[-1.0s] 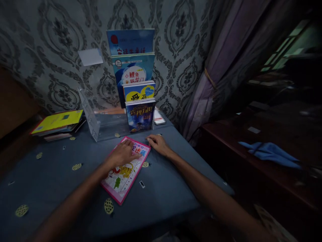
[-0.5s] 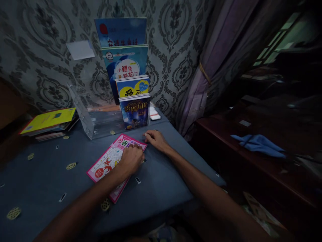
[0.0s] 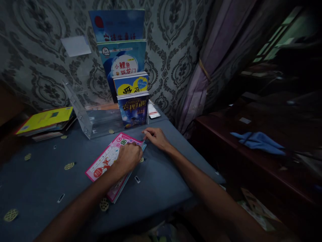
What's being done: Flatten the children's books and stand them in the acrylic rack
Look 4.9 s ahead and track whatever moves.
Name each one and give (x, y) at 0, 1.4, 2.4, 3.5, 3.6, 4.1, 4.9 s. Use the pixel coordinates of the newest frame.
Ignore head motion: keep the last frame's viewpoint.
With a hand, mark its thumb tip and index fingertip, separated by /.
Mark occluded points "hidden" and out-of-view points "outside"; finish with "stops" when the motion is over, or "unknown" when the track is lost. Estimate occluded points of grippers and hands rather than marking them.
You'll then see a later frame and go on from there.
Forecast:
pink children's book: (116, 163) (130, 161) (127, 159) (128, 161) stops
left hand: (140, 148)/(137, 153) (135, 149)/(134, 146) (145, 176)/(144, 174) (141, 156)/(145, 151) (138, 148)/(141, 143) (129, 143)/(131, 137) (109, 151)/(111, 146)
right hand: (144, 132)/(140, 134) (136, 137)/(130, 136) (151, 159)/(144, 159) (156, 180)/(146, 176) (156, 180)/(146, 176) (157, 180)/(147, 174) (109, 152)/(104, 144)

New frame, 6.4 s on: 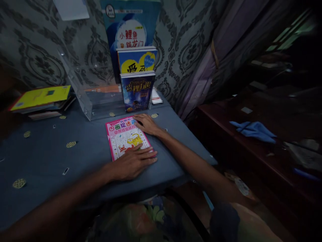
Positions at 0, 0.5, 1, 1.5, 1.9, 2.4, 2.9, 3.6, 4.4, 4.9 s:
pink children's book: (128, 141) (130, 141) (130, 142) (131, 143) (128, 137) (121, 125) (99, 88) outside (66, 2) outside
left hand: (148, 166)/(159, 162) (148, 167)/(153, 158) (137, 154)/(142, 144) (114, 134)/(111, 125) (113, 122)/(118, 124) (99, 122)/(103, 105) (68, 82)/(71, 73) outside outside outside
right hand: (135, 123)/(132, 117) (135, 131)/(132, 124) (128, 160)/(119, 151) (137, 143)/(134, 132) (137, 132)/(138, 124) (128, 119)/(130, 104) (105, 76)/(101, 70) outside outside outside

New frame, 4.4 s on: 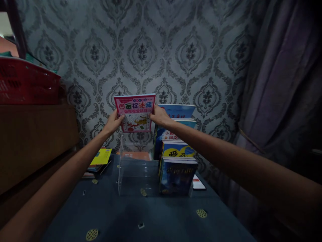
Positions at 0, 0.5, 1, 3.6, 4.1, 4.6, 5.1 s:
pink children's book: (136, 115) (137, 114) (137, 115) (140, 127) stops
yellow book with red edge: (100, 157) (100, 157) (100, 157) (100, 157) (100, 157) (88, 158) (85, 172)
left hand: (126, 115)/(125, 112) (126, 114)/(125, 110) (127, 115)/(126, 113) (131, 124)/(128, 123) (107, 129)/(108, 130) (102, 164)/(100, 160) (81, 191)/(88, 180)
right hand: (150, 115)/(148, 110) (151, 114)/(148, 111) (151, 114)/(149, 113) outside/(145, 233) outside/(144, 241) outside/(145, 240) outside

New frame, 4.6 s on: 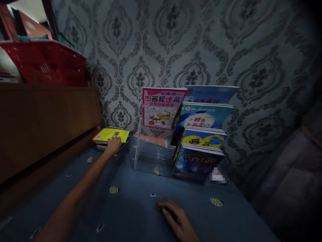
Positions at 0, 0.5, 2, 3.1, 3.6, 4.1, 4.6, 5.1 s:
yellow book with red edge: (111, 135) (109, 146) (131, 230) outside outside outside outside outside
left hand: (122, 142)/(120, 139) (106, 160)/(111, 153) (121, 214)/(123, 190) (157, 223)/(153, 195) (172, 212)/(168, 193) (187, 212)/(186, 196) (187, 215)/(190, 205) outside
right hand: (162, 209)/(156, 206) (161, 210)/(155, 210) (164, 211)/(156, 207) (177, 202)/(172, 188) (186, 195)/(178, 186) (188, 193)/(180, 183) (187, 195)/(180, 185) (186, 199)/(178, 187)

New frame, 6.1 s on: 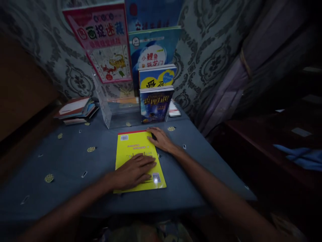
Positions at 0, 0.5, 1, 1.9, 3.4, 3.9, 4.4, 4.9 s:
yellow book with red edge: (138, 159) (139, 159) (136, 157) (139, 159) (133, 155) (124, 153) (121, 154) (121, 152)
left hand: (151, 176)/(160, 166) (121, 140)/(125, 134) (121, 141)/(125, 135) (121, 140)/(125, 134) (146, 169)/(156, 165) (143, 182)/(139, 182) (136, 140)/(139, 138) (143, 142)/(146, 141)
right hand: (149, 138)/(144, 131) (147, 138)/(142, 133) (118, 173)/(110, 169) (145, 141)/(142, 133) (148, 138)/(144, 131) (151, 142)/(147, 137) (150, 153)/(144, 149) (152, 149)/(145, 145)

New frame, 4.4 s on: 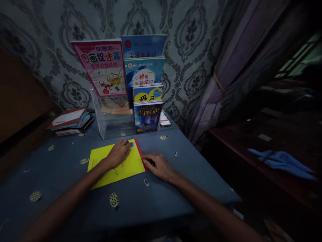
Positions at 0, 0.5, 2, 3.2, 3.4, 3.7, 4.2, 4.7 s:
yellow book with red edge: (116, 163) (116, 161) (117, 160) (116, 159) (116, 159) (116, 159) (122, 168) (121, 163)
left hand: (130, 149)/(133, 147) (137, 151)/(140, 149) (141, 174)/(142, 164) (140, 169)/(141, 168) (138, 171)/(140, 166) (108, 154)/(110, 148) (110, 180)/(105, 177) (132, 189)/(132, 181)
right hand: (144, 161)/(138, 158) (146, 157)/(139, 153) (148, 160)/(140, 154) (151, 170)/(142, 163) (145, 177)/(135, 172) (145, 171)/(136, 171) (140, 146)/(134, 148) (135, 143)/(128, 143)

